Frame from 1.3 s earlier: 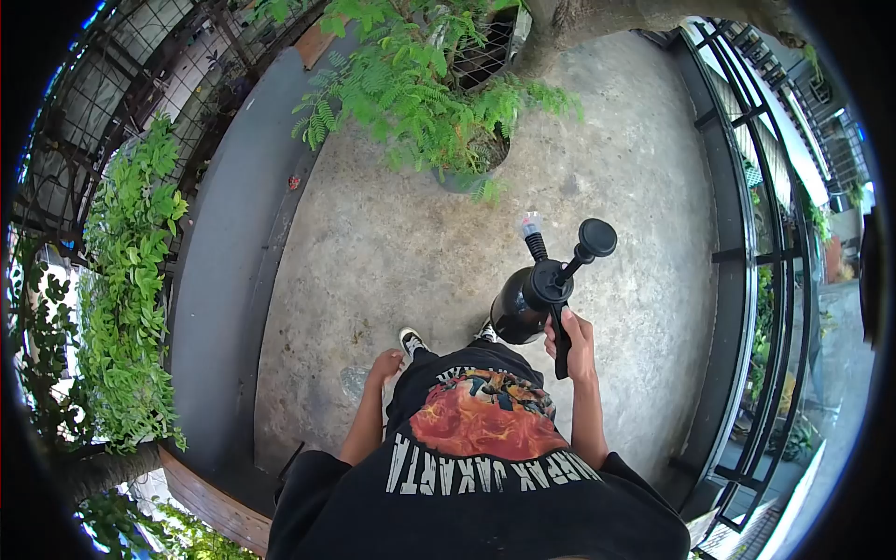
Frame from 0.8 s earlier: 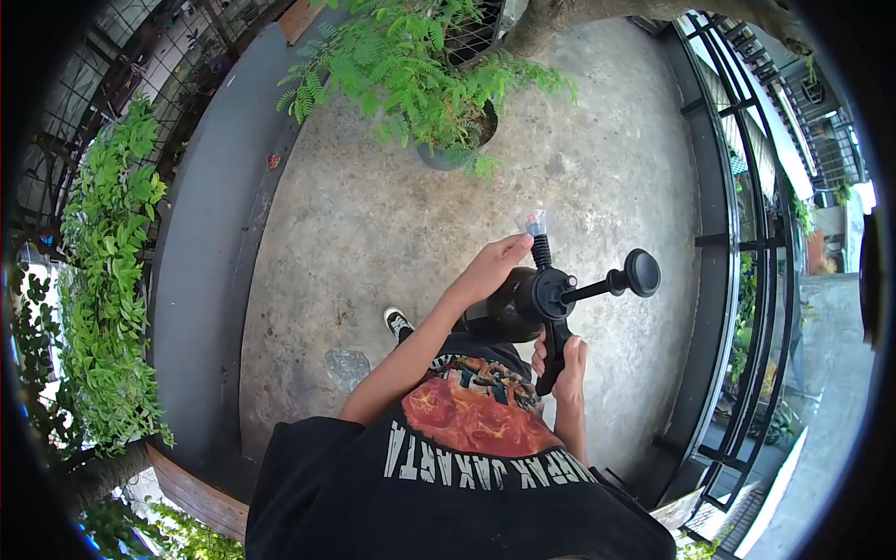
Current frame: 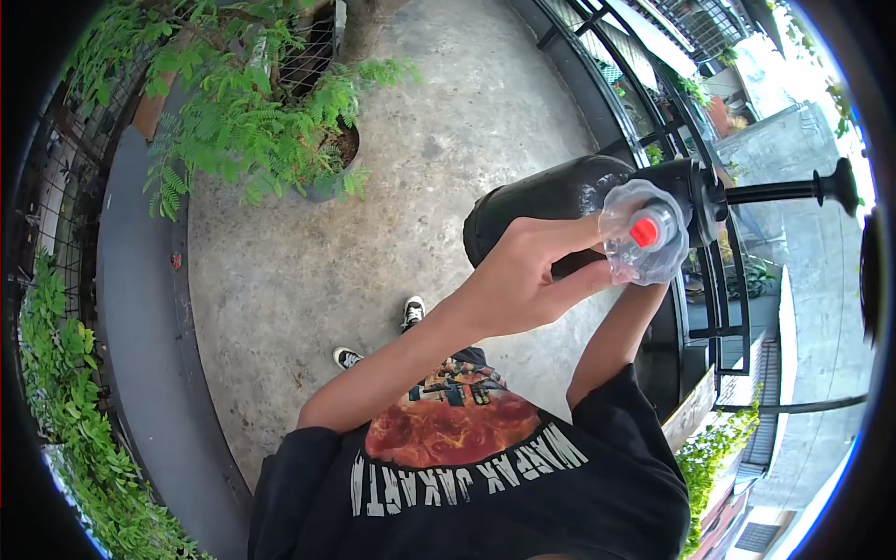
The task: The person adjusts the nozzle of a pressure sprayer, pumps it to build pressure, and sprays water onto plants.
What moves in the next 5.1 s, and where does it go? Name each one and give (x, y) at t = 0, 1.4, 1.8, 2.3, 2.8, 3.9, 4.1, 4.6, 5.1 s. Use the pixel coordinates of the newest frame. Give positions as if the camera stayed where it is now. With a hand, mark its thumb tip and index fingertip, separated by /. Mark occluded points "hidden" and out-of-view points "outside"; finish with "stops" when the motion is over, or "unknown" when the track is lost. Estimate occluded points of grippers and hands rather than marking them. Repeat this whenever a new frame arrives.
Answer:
black pump pressure sprayer: (602, 207) (742, 244) (721, 259) (711, 248) (733, 267) (624, 171) (561, 180) (480, 178) (491, 177)
left hand: (620, 278)/(633, 227) (767, 299)/(800, 266) (726, 294)/(766, 257) (701, 245)/(747, 189) (728, 334)/(793, 221) (612, 151)/(575, 51) (540, 133)/(526, 61) (452, 130)/(426, 95) (463, 125)/(433, 108)
right hand: (684, 173)/(704, 170) (755, 183)/(773, 191) (755, 182)/(779, 196) (741, 176)/(775, 197) (750, 172)/(783, 189) (666, 121)/(708, 146) (622, 128)/(661, 138) (533, 180)/(552, 175) (529, 180)/(547, 173)

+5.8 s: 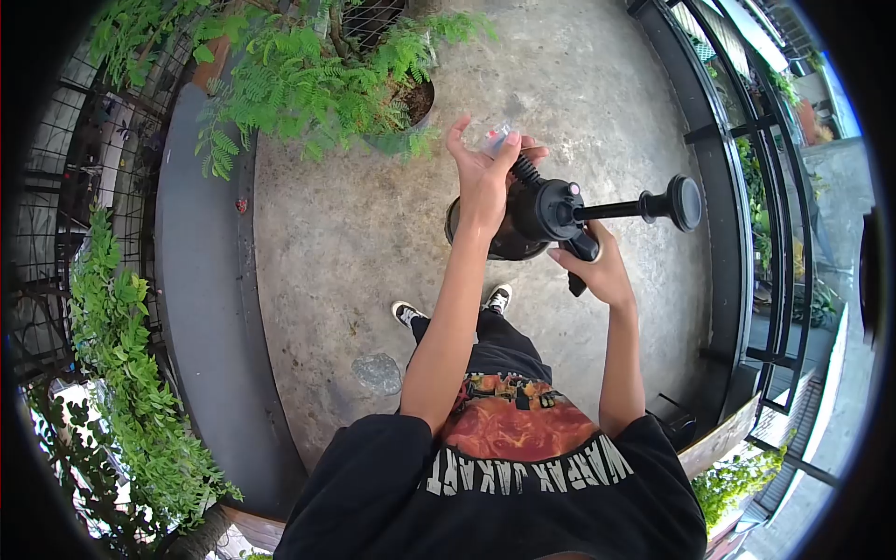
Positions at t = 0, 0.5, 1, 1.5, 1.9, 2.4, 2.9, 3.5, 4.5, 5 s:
black pump pressure sprayer: (529, 218) (529, 247) (544, 244) (510, 268) (508, 273) (501, 285) (500, 292) (463, 292) (446, 262) (448, 274)
left hand: (515, 136)/(475, 118) (524, 172)/(482, 143) (549, 159)/(515, 122) (504, 182)/(479, 155) (498, 192)/(466, 163) (485, 215)/(468, 181) (464, 256)/(469, 235) (587, 277)/(573, 258) (454, 263)/(444, 262) (453, 289)/(450, 293)
right hand: (554, 254)/(569, 229) (546, 296)/(551, 289) (565, 287)/(569, 287) (563, 299)/(533, 311) (555, 306)/(529, 317) (548, 319)/(524, 326) (545, 323)/(525, 331) (510, 309)/(499, 322) (440, 290)/(445, 284) (446, 308)/(448, 301)

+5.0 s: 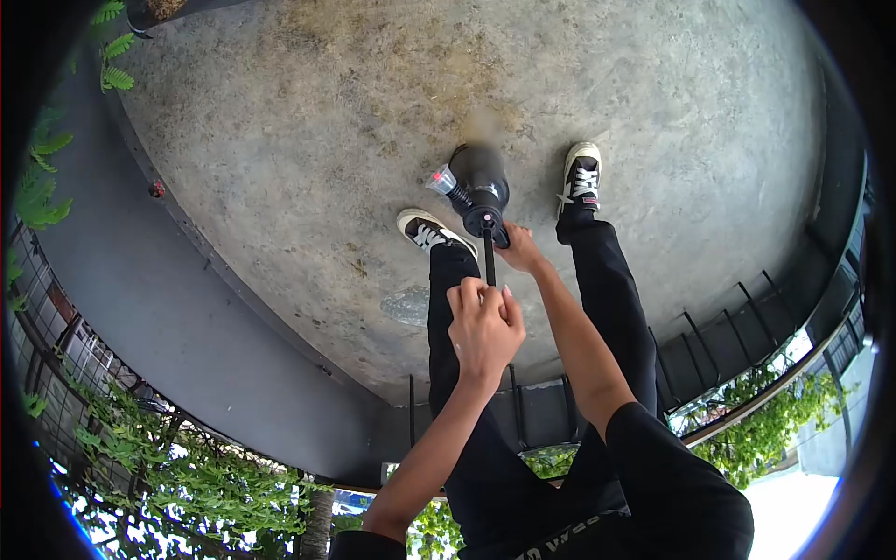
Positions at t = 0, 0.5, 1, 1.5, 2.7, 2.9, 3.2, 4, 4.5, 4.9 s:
left hand: (504, 290)/(496, 313) (495, 220)/(495, 235) (580, 340)/(573, 332) (656, 477)/(679, 443) (487, 248)/(490, 270) (488, 287)/(496, 312) (483, 213)/(489, 232) (484, 235)/(490, 259) (474, 215)/(483, 233) (476, 215)/(485, 235)

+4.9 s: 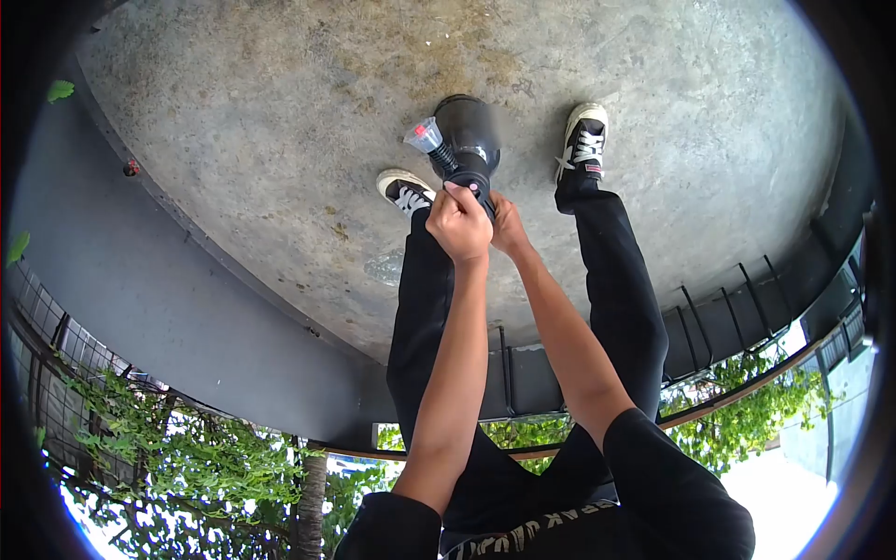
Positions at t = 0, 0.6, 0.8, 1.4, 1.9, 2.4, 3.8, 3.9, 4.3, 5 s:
left hand: (457, 191)/(469, 213) (443, 288)/(469, 313) (457, 191)/(468, 219) (462, 250)/(475, 274) (450, 287)/(475, 309) (452, 233)/(473, 255) (340, 471)/(348, 462) (326, 471)/(333, 462) (320, 461)/(328, 454) (359, 486)/(368, 475)

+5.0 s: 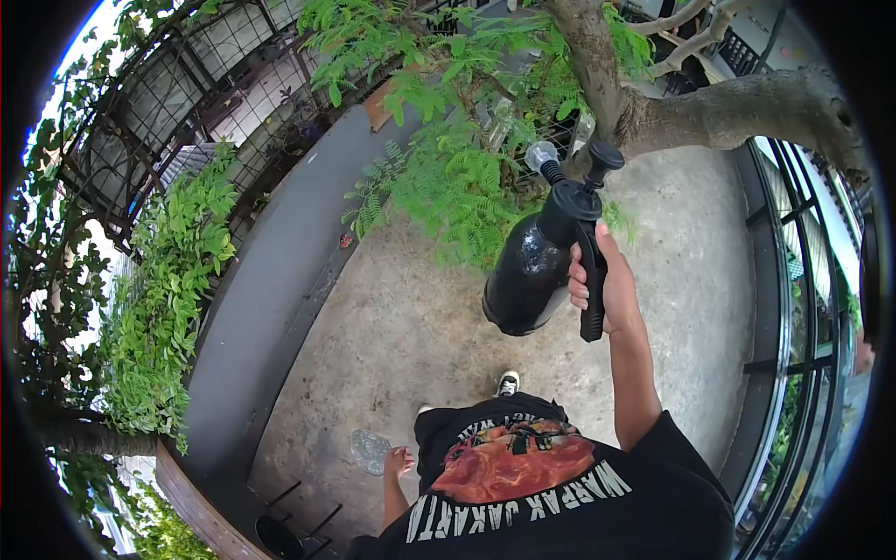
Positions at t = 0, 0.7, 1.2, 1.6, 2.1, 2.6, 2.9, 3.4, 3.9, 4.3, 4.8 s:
black pump pressure sprayer: (543, 252) (592, 250) (606, 184) (596, 228) (562, 143) (449, 209) (306, 127) (283, 195) (235, 84) (242, 127) (172, 75)
left hand: (403, 448)/(408, 449) (435, 458)/(438, 457) (436, 461)/(441, 459) (448, 465)/(449, 465) (442, 453)/(446, 450) (383, 459)/(388, 458) (306, 424)/(311, 426) (309, 414)/(317, 415) (261, 351)/(267, 352) (234, 281)/(241, 285) (228, 251)/(236, 255)
right hand: (604, 224)/(577, 260) (609, 200)/(605, 237) (648, 140)/(632, 180) (616, 176)/(612, 213) (613, 89)/(596, 131) (483, 135)/(478, 178) (347, 36)/(337, 89) (297, 124)/(297, 159) (239, 42)/(242, 68) (253, 80)/(253, 107) (169, 42)/(172, 60)

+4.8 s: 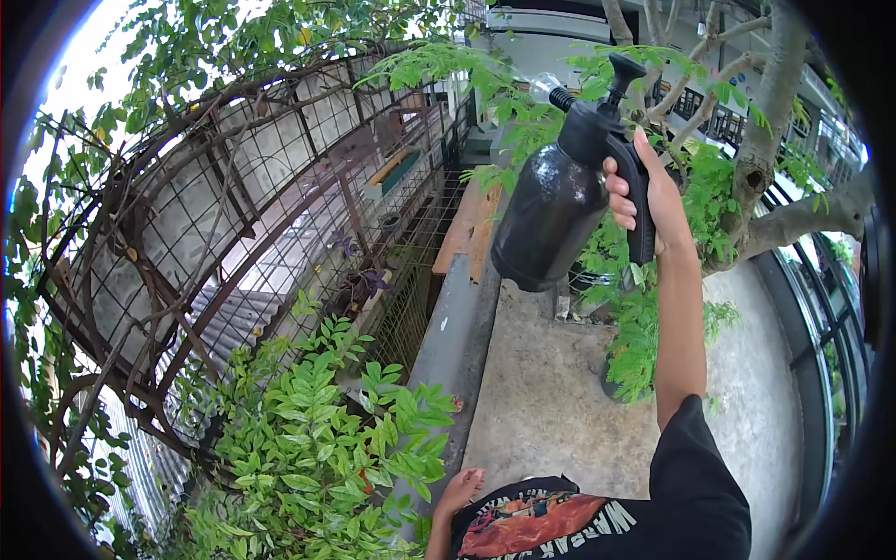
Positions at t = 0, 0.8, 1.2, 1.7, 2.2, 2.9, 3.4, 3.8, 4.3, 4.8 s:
black pump pressure sprayer: (560, 193) (645, 163) (684, 138) (736, 178) (728, 322) (690, 407) (720, 414) (723, 442) (706, 439) (721, 414)
left hand: (478, 473)/(481, 473) (495, 430)/(503, 431) (528, 361)/(534, 366) (520, 360)/(523, 366) (495, 416)/(495, 422) (485, 470)/(482, 474) (503, 514)/(504, 518) outside (733, 417)/(728, 399) (761, 367)/(758, 363)
right hand: (644, 133)/(619, 170) (697, 90)/(682, 118) (741, 87)/(725, 109) (794, 135)/(779, 156) (793, 300)/(768, 327) (737, 399)/(713, 417) (748, 405)/(731, 422) (740, 434)/(727, 452) (717, 443)/(704, 461) (704, 433)/(691, 449)

